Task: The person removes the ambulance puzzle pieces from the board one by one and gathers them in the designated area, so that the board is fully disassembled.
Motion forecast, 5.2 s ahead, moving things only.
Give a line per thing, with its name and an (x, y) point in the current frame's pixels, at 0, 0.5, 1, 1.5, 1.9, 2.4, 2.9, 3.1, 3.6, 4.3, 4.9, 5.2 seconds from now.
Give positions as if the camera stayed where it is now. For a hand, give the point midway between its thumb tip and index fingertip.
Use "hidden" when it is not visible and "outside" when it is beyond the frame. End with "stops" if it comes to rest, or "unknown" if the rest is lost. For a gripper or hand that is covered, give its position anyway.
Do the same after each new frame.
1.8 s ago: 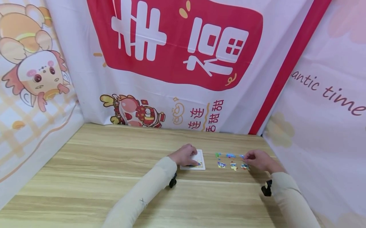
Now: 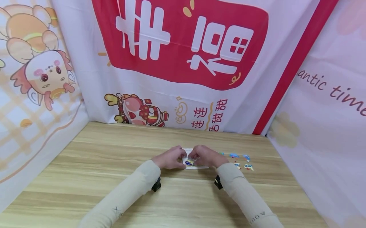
yellow puzzle piece with blue stripe: (188, 163) (188, 163) (188, 163) (189, 163) (192, 161) (212, 163) (228, 174) stops
right hand: (189, 161) (188, 161) (187, 160) (187, 159) (190, 157) (210, 160) (226, 169) (225, 171) (223, 169) (199, 161) (196, 163) (195, 163)

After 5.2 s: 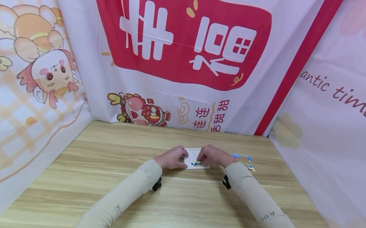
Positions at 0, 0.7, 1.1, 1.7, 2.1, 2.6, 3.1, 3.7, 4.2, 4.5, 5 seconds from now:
yellow puzzle piece with blue and black marks: (196, 164) (197, 163) (197, 163) (204, 162) (225, 164) (242, 176) stops
right hand: (197, 162) (197, 162) (197, 160) (205, 158) (225, 161) (242, 173) (240, 174) (231, 167) (205, 162) (201, 162) (202, 162)

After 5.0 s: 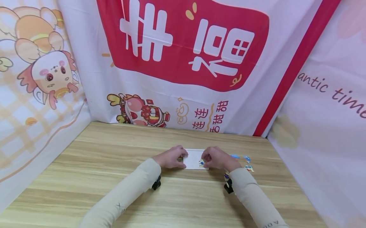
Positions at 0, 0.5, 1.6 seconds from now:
yellow puzzle piece with blue spot: (202, 163) (205, 161) (255, 176)
right hand: (200, 162) (204, 159) (253, 172)

